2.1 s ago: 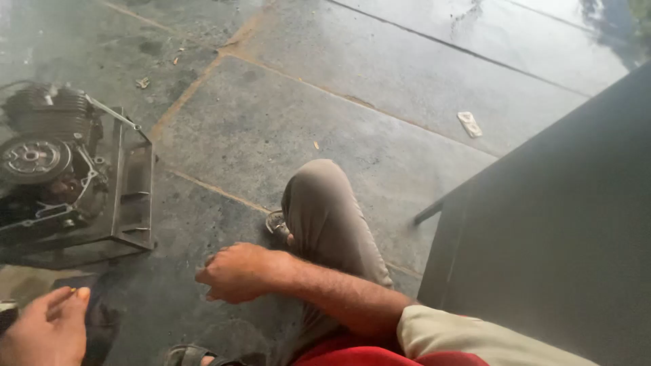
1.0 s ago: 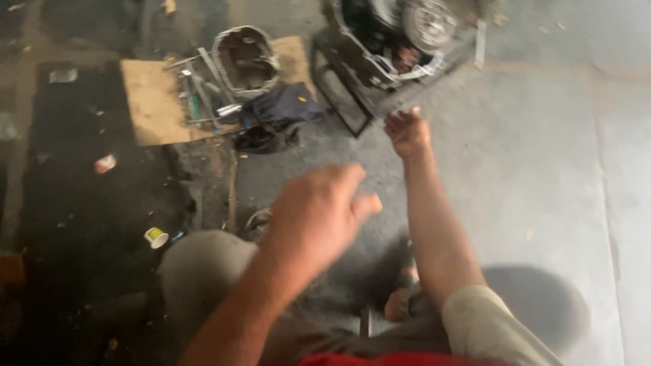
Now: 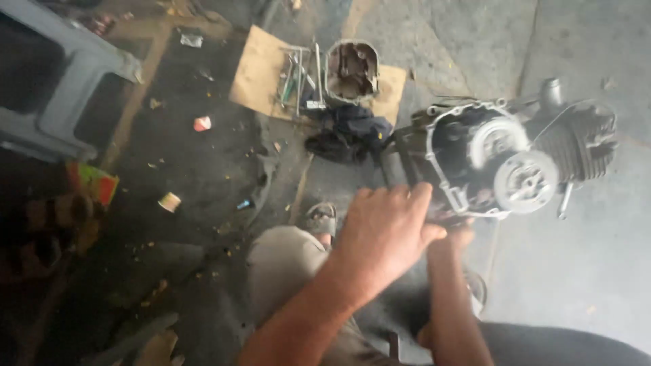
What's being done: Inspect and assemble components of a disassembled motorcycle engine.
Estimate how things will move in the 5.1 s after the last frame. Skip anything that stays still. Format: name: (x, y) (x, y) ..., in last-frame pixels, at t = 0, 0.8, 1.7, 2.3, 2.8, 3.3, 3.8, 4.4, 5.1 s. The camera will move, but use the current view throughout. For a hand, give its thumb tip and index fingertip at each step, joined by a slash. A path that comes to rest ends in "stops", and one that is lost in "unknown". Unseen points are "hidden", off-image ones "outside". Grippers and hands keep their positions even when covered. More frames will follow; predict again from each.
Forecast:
motorcycle engine on metal stand: (509, 158) (553, 255) (462, 196) (422, 196) (416, 219) (464, 196) (477, 195) (446, 200) (471, 193)
silver ring spanner: (566, 199) (566, 199) (566, 199) (640, 211) (592, 207) hidden hidden hidden outside
left hand: (449, 237)/(425, 202) (527, 219)/(506, 176) (376, 184)/(377, 186) (354, 199)/(358, 201) (368, 200)/(373, 205) (384, 185)/(388, 186) (386, 164)/(383, 161) (372, 151)/(364, 146) (473, 226)/(479, 221)
right hand: (468, 222)/(451, 205) outside/(642, 255) (552, 225)/(568, 211) (553, 247)/(569, 249) (548, 237)/(554, 236) (541, 175)/(543, 173) (536, 180)/(535, 179) outside (588, 289)/(580, 285)

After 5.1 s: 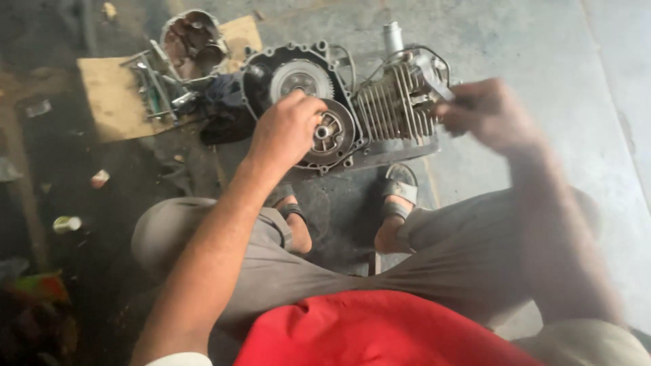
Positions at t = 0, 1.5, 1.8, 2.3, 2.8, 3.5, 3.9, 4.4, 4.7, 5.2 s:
silver ring spanner: (444, 91) (405, 162) (376, 183) (359, 170) stops
left hand: (321, 119)/(323, 111) (338, 104)/(336, 90) (332, 102)/(333, 88) (327, 105)/(324, 95) (319, 99)/(308, 97) (313, 90)/(304, 83) (315, 100)/(317, 92) (324, 100)/(320, 88) (319, 104)/(320, 95) (333, 96)/(317, 91)
right hand: (446, 112)/(441, 112) (441, 159)/(436, 159) (419, 168)/(417, 165) (413, 156)/(413, 156) (426, 8)/outside (394, 53)/(396, 45) (343, 124)/(348, 115) (348, 126)/(344, 120) (349, 128)/(355, 122) (349, 128)/(350, 127)

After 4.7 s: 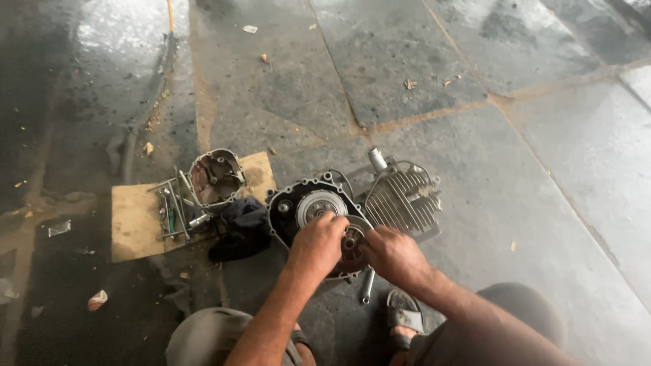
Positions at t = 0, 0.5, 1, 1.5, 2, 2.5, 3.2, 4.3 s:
right hand: (367, 252)/(372, 247) (368, 252)/(369, 252) (366, 254)/(365, 251) (364, 253)/(366, 247) (362, 259)/(359, 245) (366, 251)/(354, 236) (361, 248)/(360, 245) (342, 274)/(334, 263)

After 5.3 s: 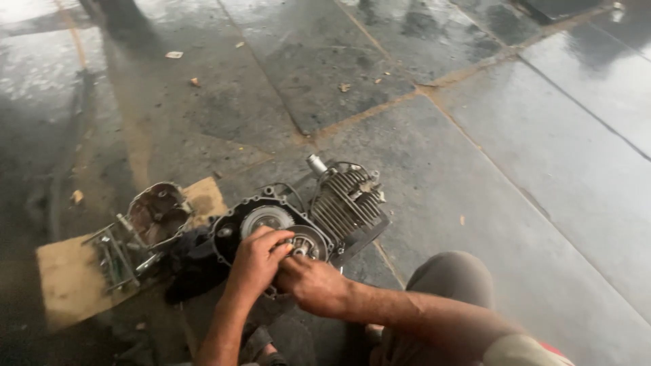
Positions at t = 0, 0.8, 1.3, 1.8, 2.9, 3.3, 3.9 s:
right hand: (295, 292)/(285, 282) (302, 279)/(293, 271) (300, 281)/(288, 274) (298, 284)/(285, 276) (295, 277)/(295, 272) (302, 281)/(294, 274) (299, 282)/(294, 273)

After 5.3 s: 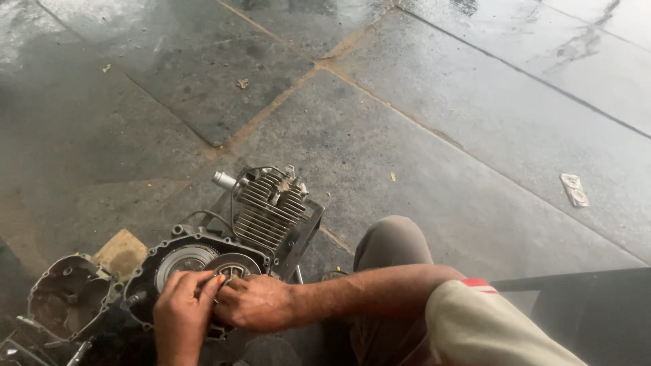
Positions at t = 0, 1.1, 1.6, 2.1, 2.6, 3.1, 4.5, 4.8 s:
left hand: (219, 278)/(211, 270) (223, 275)/(213, 267) (221, 276)/(217, 266) (221, 275)/(213, 266) (216, 278)/(212, 269) (217, 275)/(204, 275) (206, 280)/(203, 271) (215, 279)/(217, 272)
right hand: (234, 315)/(226, 303) (245, 321)/(231, 314) (244, 313)/(231, 303) (243, 322)/(226, 314) (249, 316)/(221, 309) (241, 313)/(235, 310) (230, 251)/(228, 252) (228, 263)/(226, 262)

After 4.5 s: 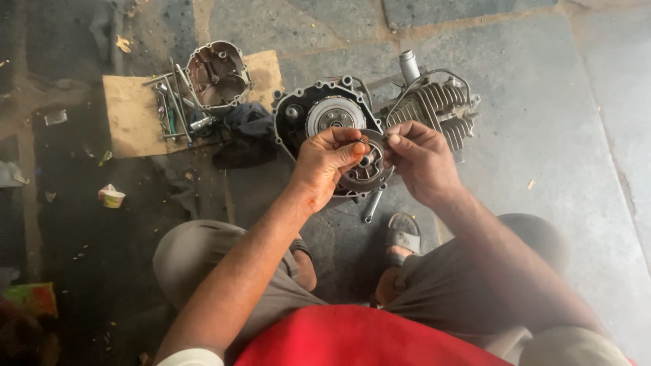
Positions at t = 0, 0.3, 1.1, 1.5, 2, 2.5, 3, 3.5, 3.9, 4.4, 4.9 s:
left hand: (358, 146)/(358, 137) (364, 152)/(365, 146) (366, 151)/(369, 147) (368, 164)/(372, 162) (370, 177)/(373, 176) (367, 155)/(375, 148) (364, 159)/(379, 167) (367, 161)/(376, 164) (316, 127)/(322, 129) (345, 137)/(349, 135) (362, 150)/(360, 145)
right hand: (394, 138)/(391, 137) (384, 146)/(380, 145) (378, 155)/(379, 148) (381, 173)/(380, 161) (375, 192)/(381, 181) (375, 170)/(385, 162) (370, 182)/(373, 170) (381, 189)/(378, 182) (424, 134)/(426, 128) (377, 170)/(383, 163) (385, 179)/(383, 170)

